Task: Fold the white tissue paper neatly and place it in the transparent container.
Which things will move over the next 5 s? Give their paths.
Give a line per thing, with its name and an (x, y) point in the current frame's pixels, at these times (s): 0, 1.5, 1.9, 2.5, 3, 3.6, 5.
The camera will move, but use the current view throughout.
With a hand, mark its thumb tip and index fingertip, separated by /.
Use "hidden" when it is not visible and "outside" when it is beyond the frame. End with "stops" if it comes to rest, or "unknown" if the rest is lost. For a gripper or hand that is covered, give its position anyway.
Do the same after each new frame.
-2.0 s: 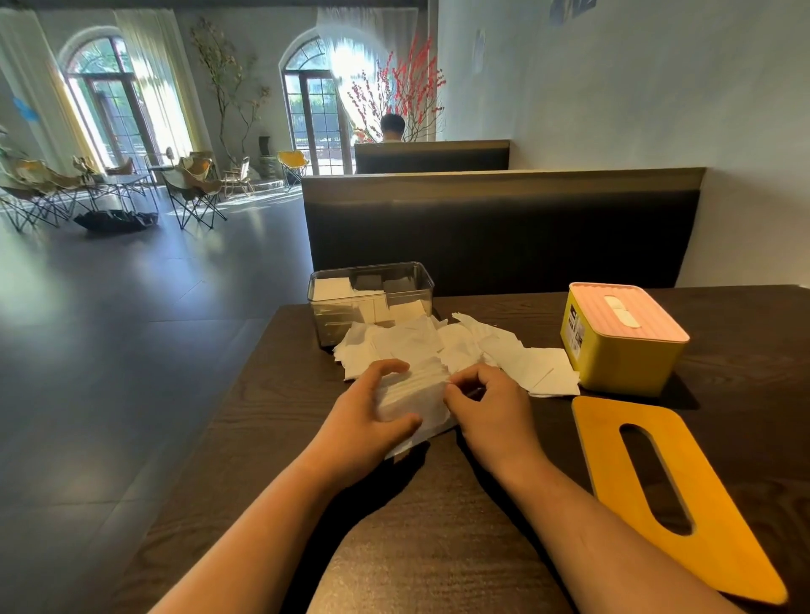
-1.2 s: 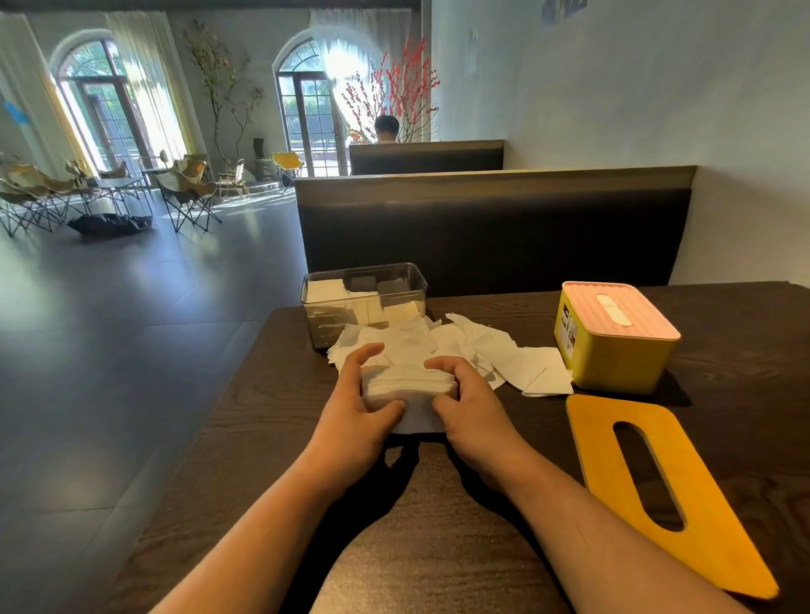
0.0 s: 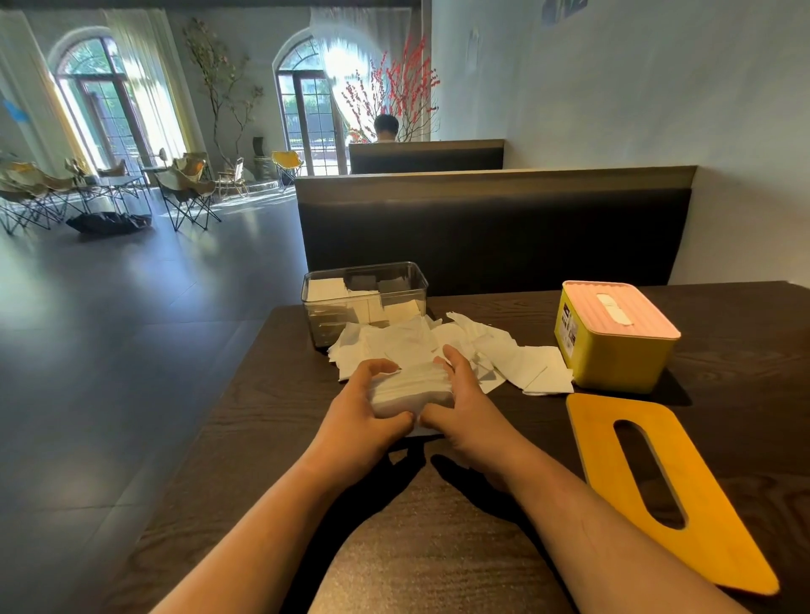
stack of folded white tissues: (411, 394) (408, 407) stops
right hand: (416, 411)/(441, 342) (444, 396)/(441, 396) (441, 386)/(443, 376) (441, 393)/(438, 388) (434, 396)/(439, 374) (428, 404)/(434, 389) (438, 390)/(443, 382)

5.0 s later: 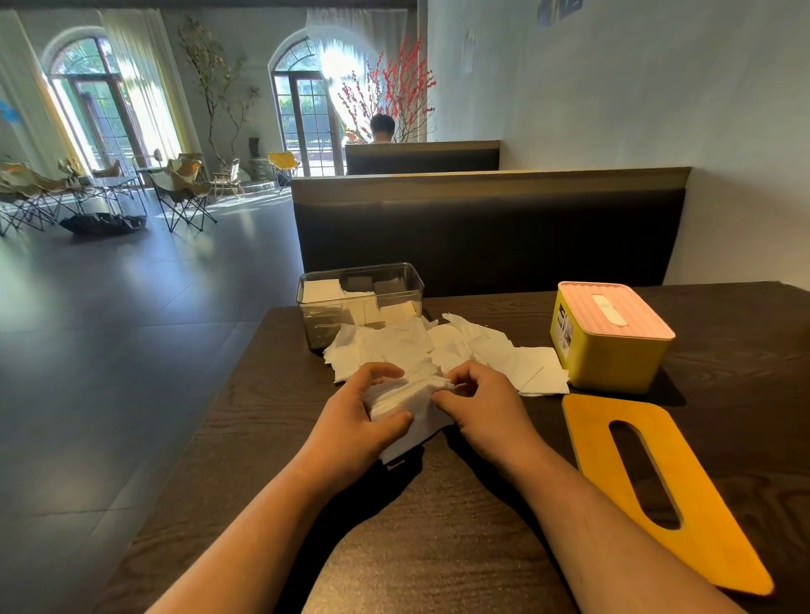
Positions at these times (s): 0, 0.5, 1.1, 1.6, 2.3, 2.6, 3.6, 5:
stack of folded white tissues: (408, 411) (413, 413) (405, 399) (406, 389) (414, 396) (408, 388) (403, 400) (365, 253)
left hand: (412, 414)/(405, 370) (405, 424)/(410, 372) (400, 412)/(388, 341) (401, 419)/(388, 345) (422, 404)/(393, 352) (405, 412)/(386, 349) (388, 409)/(378, 346) (370, 264)/(352, 246)
right hand: (433, 390)/(439, 382) (434, 406)/(421, 349) (428, 408)/(411, 353) (427, 404)/(414, 353) (418, 388)/(413, 370) (431, 391)/(438, 350) (419, 415)/(420, 352) (359, 240)/(353, 217)

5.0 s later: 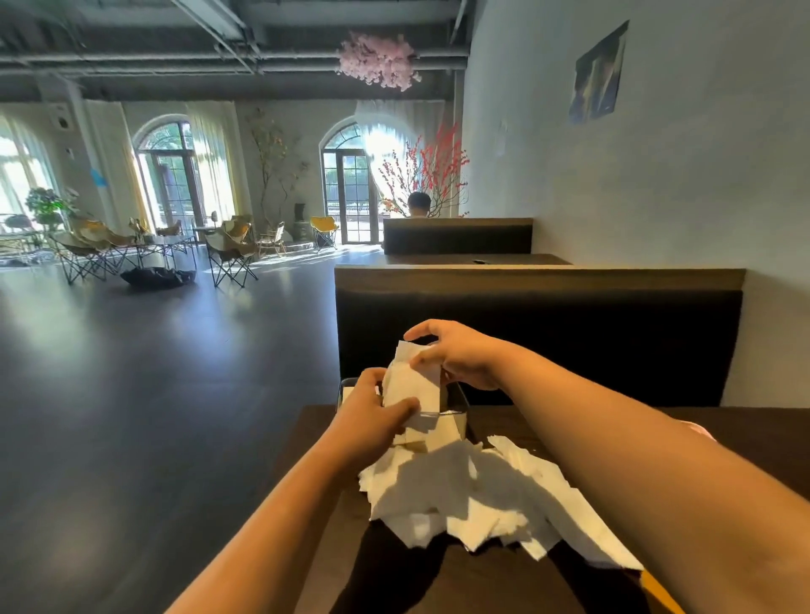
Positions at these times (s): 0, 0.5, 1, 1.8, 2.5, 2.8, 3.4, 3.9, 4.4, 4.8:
stack of folded white tissues: (413, 381) (409, 388) (412, 403) (400, 404) stops
bunch of loose white tissues: (433, 491) (433, 491) (433, 491) (433, 491) (433, 491) (421, 489) (413, 520) (427, 538) (432, 543) (413, 547)
left hand: (419, 398)/(400, 373) (411, 390)/(407, 376) (396, 409)/(396, 411) (391, 388)/(393, 377) (400, 478)/(375, 455) (418, 470)/(378, 450) (403, 513)/(399, 496) (423, 564)/(420, 528) (459, 589)/(439, 525) (412, 521)/(395, 485)
right hand: (407, 364)/(401, 337) (401, 386)/(390, 372) (405, 386)/(403, 366) (404, 387)/(402, 364) (425, 497)/(428, 467) (424, 508)/(424, 472) (423, 520)/(428, 476) (469, 495)/(486, 478) (453, 500)/(479, 481) (473, 497)/(497, 470)

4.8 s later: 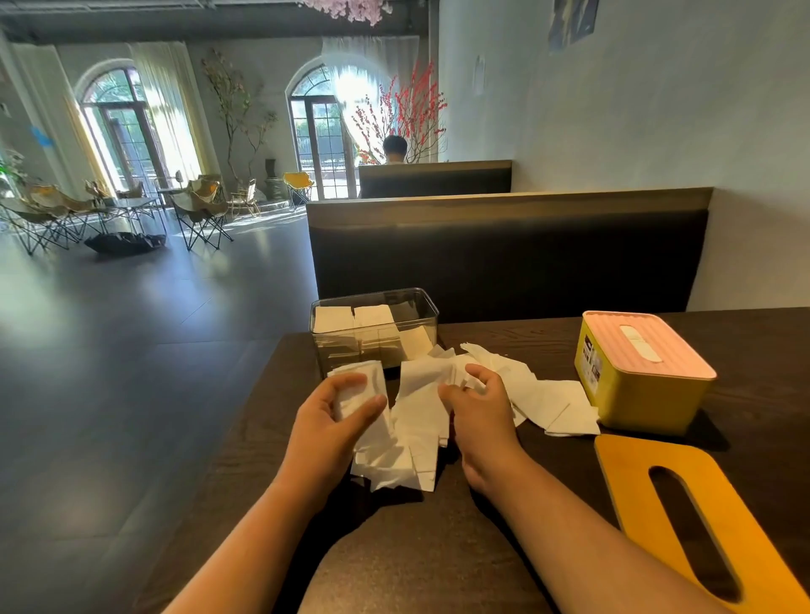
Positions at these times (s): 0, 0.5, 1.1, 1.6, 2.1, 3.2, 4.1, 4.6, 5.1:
bunch of loose white tissues: (386, 420) (361, 404) (352, 385) (361, 411) (362, 422) (409, 445) (412, 431) (413, 431) (385, 417)
left hand: (383, 397)/(368, 373) (372, 401)/(333, 343) (358, 381)/(353, 353) (340, 376)/(335, 354) (319, 374)/(320, 343) (421, 447)/(405, 391) (399, 392)/(427, 402) (382, 402)/(411, 407) (366, 398)/(384, 395)
right hand: (443, 384)/(466, 362) (449, 371)/(458, 367) (423, 405)/(416, 370) (389, 415)/(370, 432) (374, 436)/(371, 452) (418, 388)/(390, 416) (418, 401)/(401, 400) (433, 372)/(421, 366) (432, 384)/(412, 377)

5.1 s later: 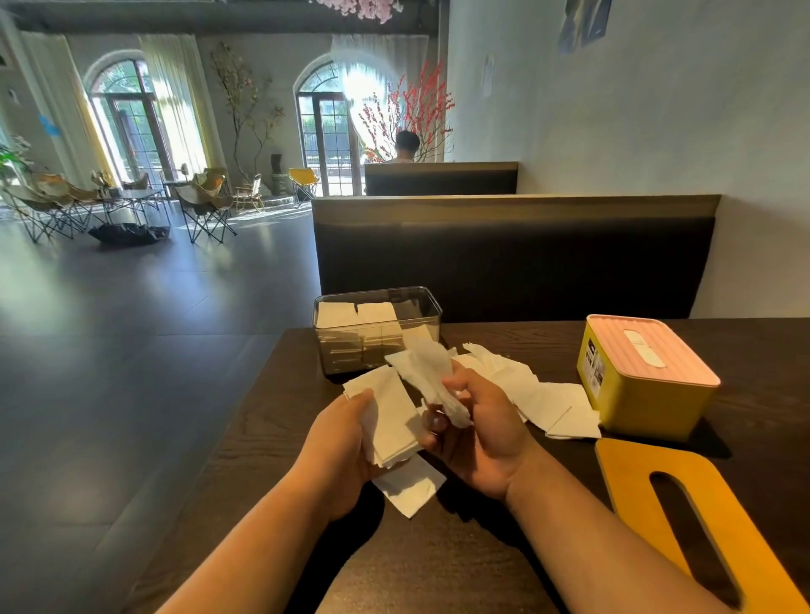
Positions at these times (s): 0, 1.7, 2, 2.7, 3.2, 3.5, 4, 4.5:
bunch of loose white tissues: (386, 414) (384, 410) (392, 411) (394, 413) (405, 417) (395, 419) (398, 426) (330, 394)
white tissue sheet: (410, 485) (410, 485) (410, 485) (410, 485) (410, 485) (410, 485) (410, 485) (389, 481)
left hand: (368, 394)/(385, 392) (357, 383)/(371, 373) (366, 384)/(381, 375) (376, 390)/(390, 377) (396, 392)/(408, 387) (393, 395)/(401, 386) (399, 394)/(404, 389) (321, 379)/(309, 370)
right hand: (435, 383)/(415, 376) (472, 354)/(451, 378) (478, 362)/(447, 375) (464, 380)/(430, 379) (413, 397)/(412, 365) (394, 409)/(409, 368) (404, 404)/(412, 364) (388, 466)/(400, 429)

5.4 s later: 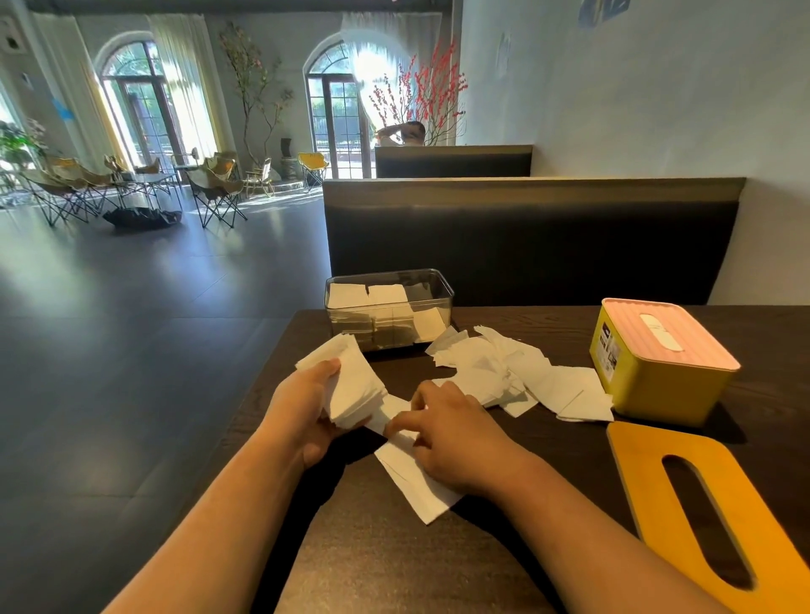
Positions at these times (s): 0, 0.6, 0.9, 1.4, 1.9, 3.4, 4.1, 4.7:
bunch of loose white tissues: (347, 380) (348, 380) (369, 382) (396, 415) (363, 386) (366, 380) (369, 387) (418, 426)
white tissue sheet: (416, 481) (400, 476) (398, 430) (397, 427) hidden hidden hidden hidden
white tissue sheet: (390, 415) (390, 415) (390, 415) (390, 415) (429, 468) hidden hidden hidden
white tissue sheet: hidden hidden hidden hidden (406, 451) (406, 451) (437, 475) (414, 439)
left hand: (347, 368)/(337, 375) (341, 364)/(331, 358) (370, 365)/(368, 353) (408, 372)/(415, 382) (362, 364)/(359, 352) (370, 369)/(363, 347) (371, 374)/(357, 349) (433, 423)/(409, 352)
right hand: (404, 437)/(379, 419) (404, 430)/(407, 426) (415, 399)/(415, 392) (415, 378)/(420, 360) (447, 459)/(472, 447) (430, 375)/(420, 369) (414, 423)/(411, 431) (411, 396)/(416, 355)

